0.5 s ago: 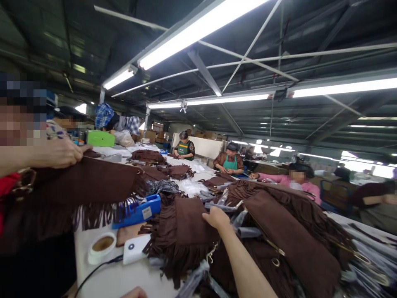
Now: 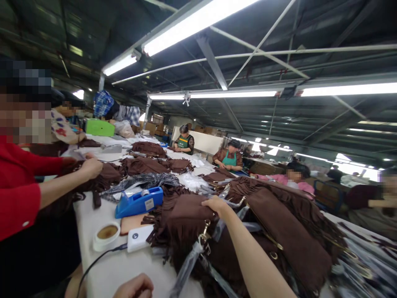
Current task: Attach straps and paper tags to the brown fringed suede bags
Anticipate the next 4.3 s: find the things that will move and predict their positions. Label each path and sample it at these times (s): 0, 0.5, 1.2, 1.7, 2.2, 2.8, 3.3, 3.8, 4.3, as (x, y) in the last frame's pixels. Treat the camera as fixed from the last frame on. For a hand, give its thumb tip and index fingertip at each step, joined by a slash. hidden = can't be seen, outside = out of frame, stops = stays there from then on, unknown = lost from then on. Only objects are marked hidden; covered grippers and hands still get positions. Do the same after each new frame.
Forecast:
brown fringed suede bag: (185, 219) (175, 190) (183, 190) (188, 197) (187, 204) (186, 211) (172, 211) (175, 215) (169, 219)
right hand: (201, 201)/(203, 202) (197, 170)/(196, 171) (204, 176)/(215, 176) unknown

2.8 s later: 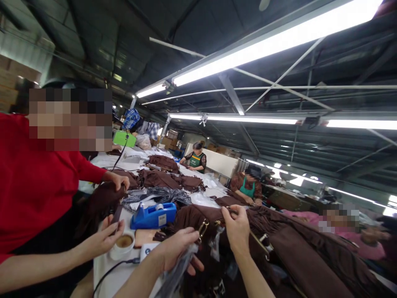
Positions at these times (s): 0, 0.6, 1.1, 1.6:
brown fringed suede bag: (202, 232) (188, 230) (189, 234) (184, 238)
left hand: (202, 236)/(200, 235) (207, 248)/(205, 240) (205, 248)/(206, 255) (193, 255)/(197, 257)
right hand: (225, 206)/(230, 209) (214, 209)/(214, 211) (211, 217)/(213, 219) (205, 218)/(205, 221)

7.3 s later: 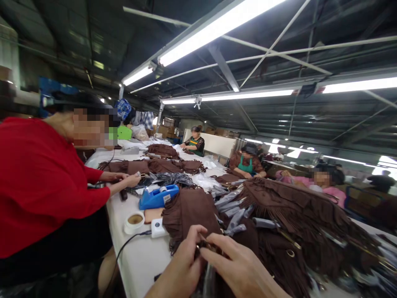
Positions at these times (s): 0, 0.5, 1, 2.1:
brown fringed suede bag: (208, 277) (212, 280) outside outside
left hand: (203, 256)/(209, 236) (199, 252)/(208, 238) (205, 238)/(212, 231) outside
right hand: (218, 258)/(200, 251) (227, 275)/(220, 291) outside (249, 291)/outside

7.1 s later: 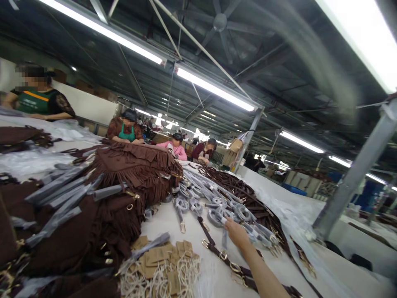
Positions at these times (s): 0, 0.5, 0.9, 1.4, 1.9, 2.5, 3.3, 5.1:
coiled plastic-wrapped strap with gold clasps: (218, 218) (216, 216) (125, 247) hidden outside outside outside hidden
right hand: (223, 228)/(224, 224) (214, 202)/(215, 204) (149, 221)/(148, 223) outside outside outside outside unknown

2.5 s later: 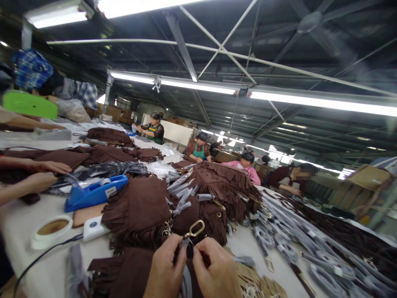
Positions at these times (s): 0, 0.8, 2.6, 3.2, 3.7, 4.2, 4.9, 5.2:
brown fringed suede bag: (138, 272) (138, 272) outside outside outside outside outside outside
coiled plastic-wrapped strap with gold clasps: (186, 273) (191, 283) hidden outside outside outside outside outside
left hand: (184, 245)/(187, 253) (199, 236)/(195, 253) (168, 267)/(172, 279) outside (144, 283)/(151, 284) outside outside/(139, 291) outside/(145, 295)

